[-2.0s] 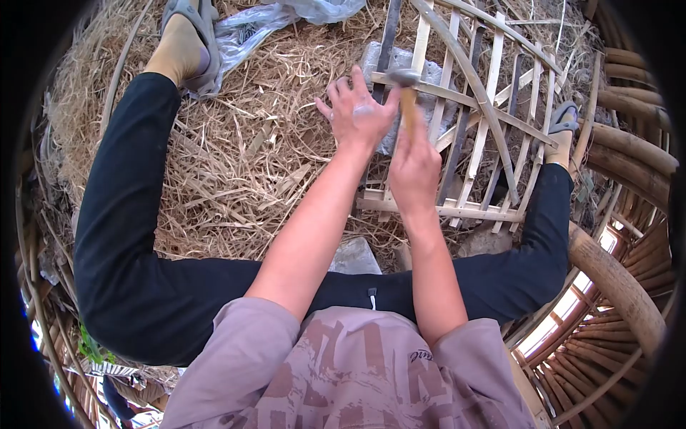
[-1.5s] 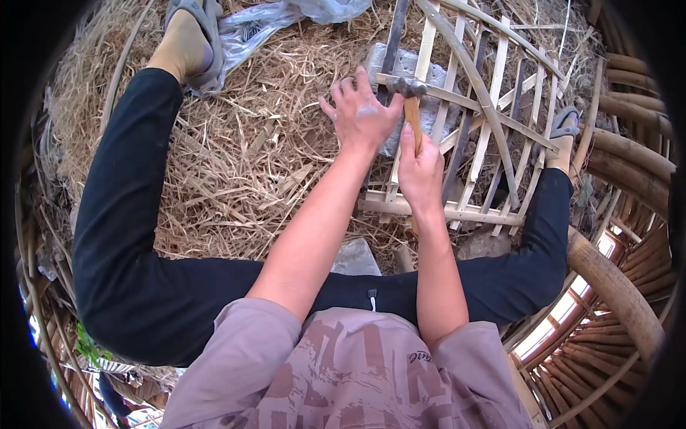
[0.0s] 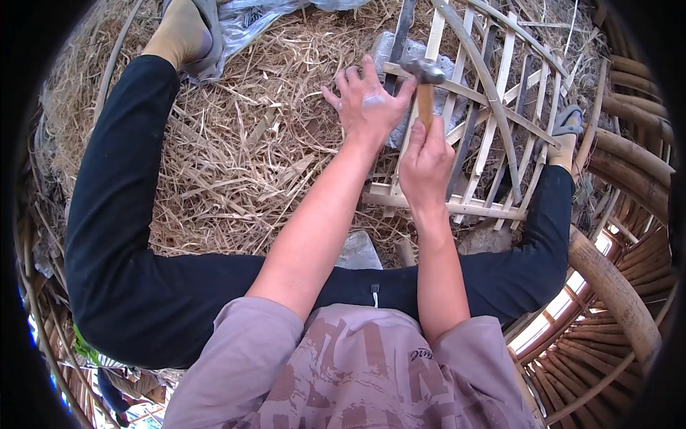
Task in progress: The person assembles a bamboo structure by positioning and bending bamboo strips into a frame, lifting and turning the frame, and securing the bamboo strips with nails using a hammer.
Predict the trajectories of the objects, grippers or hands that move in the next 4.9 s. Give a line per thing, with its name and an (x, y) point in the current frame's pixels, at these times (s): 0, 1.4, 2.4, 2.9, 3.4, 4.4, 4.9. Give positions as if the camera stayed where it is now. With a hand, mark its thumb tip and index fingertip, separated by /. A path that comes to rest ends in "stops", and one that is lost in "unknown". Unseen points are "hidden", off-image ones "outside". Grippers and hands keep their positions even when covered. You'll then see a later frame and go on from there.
hammer with wooden handle: (426, 105) (431, 107) (428, 107) (426, 110) (415, 106) (441, 106) (435, 105)
right hand: (417, 120)/(419, 125) (422, 123)/(424, 129) (419, 122)/(420, 128) (413, 123)/(418, 127) (412, 126)/(420, 127) (429, 126)/(435, 130) (426, 122)/(431, 128)

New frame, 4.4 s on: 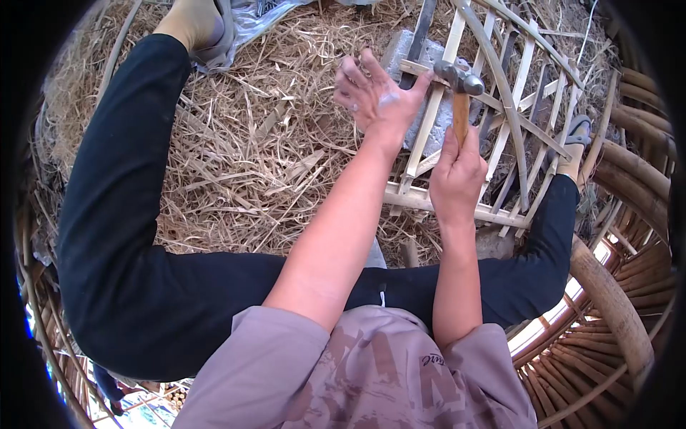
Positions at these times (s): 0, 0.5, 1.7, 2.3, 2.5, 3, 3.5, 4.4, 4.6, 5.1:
hammer with wooden handle: (460, 112) (455, 110) (427, 102) (461, 106) (471, 112) (531, 93) (466, 108) (475, 92) (477, 102) (541, 150)
left hand: (429, 78)/(362, 54) (425, 79)/(371, 67) (431, 82)/(369, 66) (432, 78)/(368, 64) (430, 78)/(369, 65) (434, 77)/(371, 65) (436, 78)/(369, 66) (437, 79)/(368, 63) (438, 83)/(368, 57) (469, 25)/outside
right hand: (447, 131)/(452, 135) (444, 127)/(448, 133) (426, 123)/(434, 123) (467, 121)/(475, 121) (468, 117)/(478, 115) (514, 102)/(513, 98) (468, 119)/(474, 111) (474, 107)/(478, 114) (468, 112)/(456, 124) (537, 148)/(530, 153)

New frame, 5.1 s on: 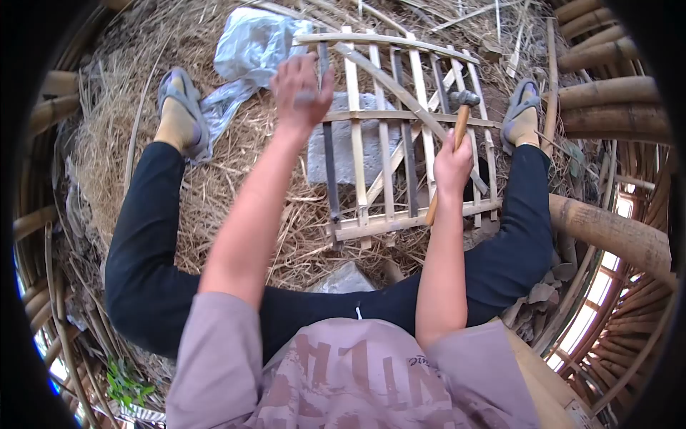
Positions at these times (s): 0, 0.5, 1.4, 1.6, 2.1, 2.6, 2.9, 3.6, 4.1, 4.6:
hammer with wooden handle: (459, 131) (458, 123) (425, 7) (482, 37) (480, 116) (450, 165) (450, 166) (402, 175) (394, 179) (405, 180)
bamboo lattice frame: (399, 120) (412, 116) (334, 44) (361, 41) (350, 75) (331, 83) (336, 86) (331, 89) (328, 102) (330, 109)
left hand: (334, 70)/(313, 56) (410, 93)/(378, 85) (313, 30)/(262, 32) (330, 27)/(284, 38) (330, 72)/(301, 94) (314, 91)/(297, 106) (358, 84)/(326, 80) (372, 88)/(351, 62) stops
right hand: (451, 131)/(453, 139) (456, 123)/(455, 130) (422, 8)/(420, 15) (472, 15)/(470, 13) (474, 113)/(460, 124) (442, 167)/(436, 182) (442, 170)/(434, 184) (399, 185)/(402, 192) (387, 188)/(390, 194) (389, 186)/(391, 193)

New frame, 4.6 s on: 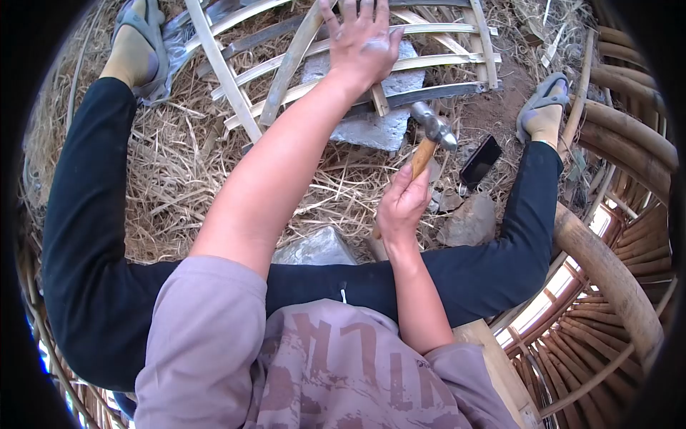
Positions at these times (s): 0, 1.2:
hammer with wooden handle: (421, 157) (405, 148)
bamboo lattice frame: (343, 45) (341, 67)

